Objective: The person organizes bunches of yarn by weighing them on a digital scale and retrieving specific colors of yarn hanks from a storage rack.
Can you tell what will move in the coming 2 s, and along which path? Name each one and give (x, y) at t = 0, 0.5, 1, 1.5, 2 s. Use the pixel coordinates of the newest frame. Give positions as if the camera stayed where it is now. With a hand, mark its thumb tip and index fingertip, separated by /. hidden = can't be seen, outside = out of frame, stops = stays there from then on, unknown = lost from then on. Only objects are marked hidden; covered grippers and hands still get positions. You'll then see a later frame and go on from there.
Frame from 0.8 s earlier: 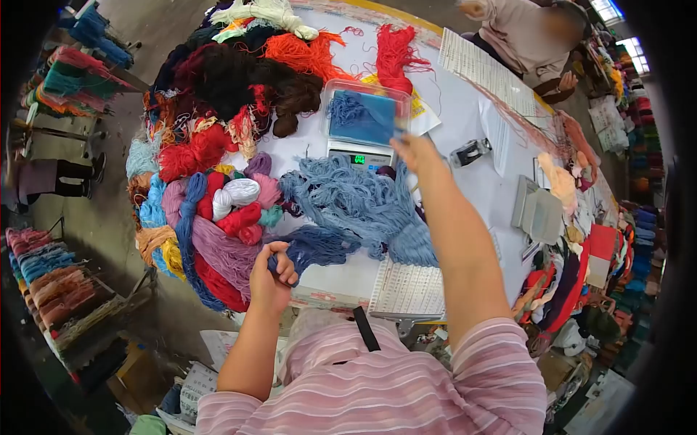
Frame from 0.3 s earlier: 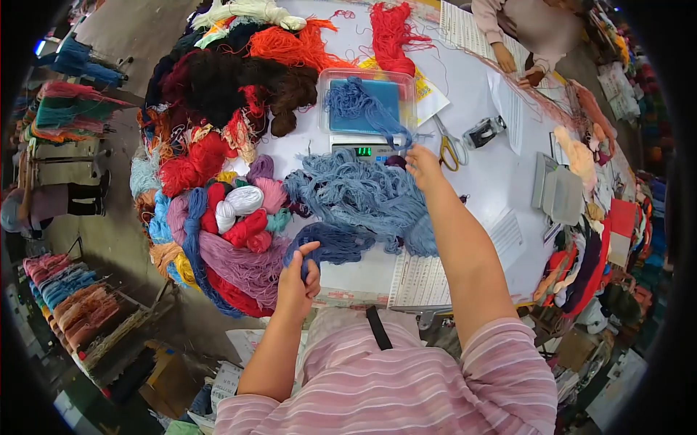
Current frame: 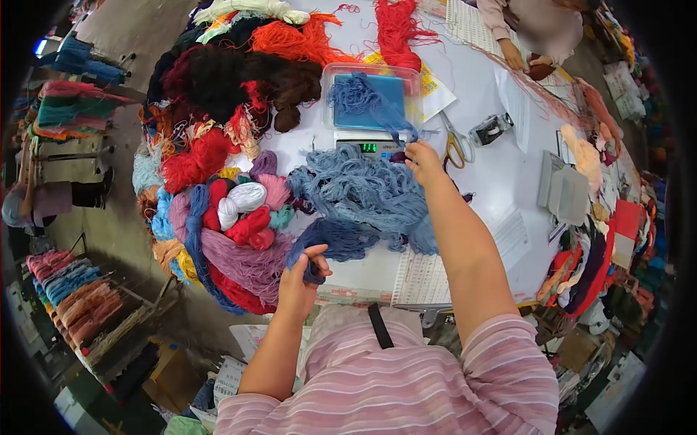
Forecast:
dark blue yarn hank: (326, 240) (333, 242) (373, 289) (384, 382) (382, 395)
small blue yarn bunch: (367, 102) (367, 102) (412, 254) (437, 380) (450, 391)
left hand: (302, 255)/(323, 248) (316, 250)/(336, 243) (414, 292)/(427, 274) (431, 406)/(447, 357) (399, 406)/(429, 393)
right hand: (407, 144)/(410, 139) (411, 139)/(412, 138) (424, 314)/(422, 310) (440, 395)/(431, 397) (511, 382)/(497, 382)

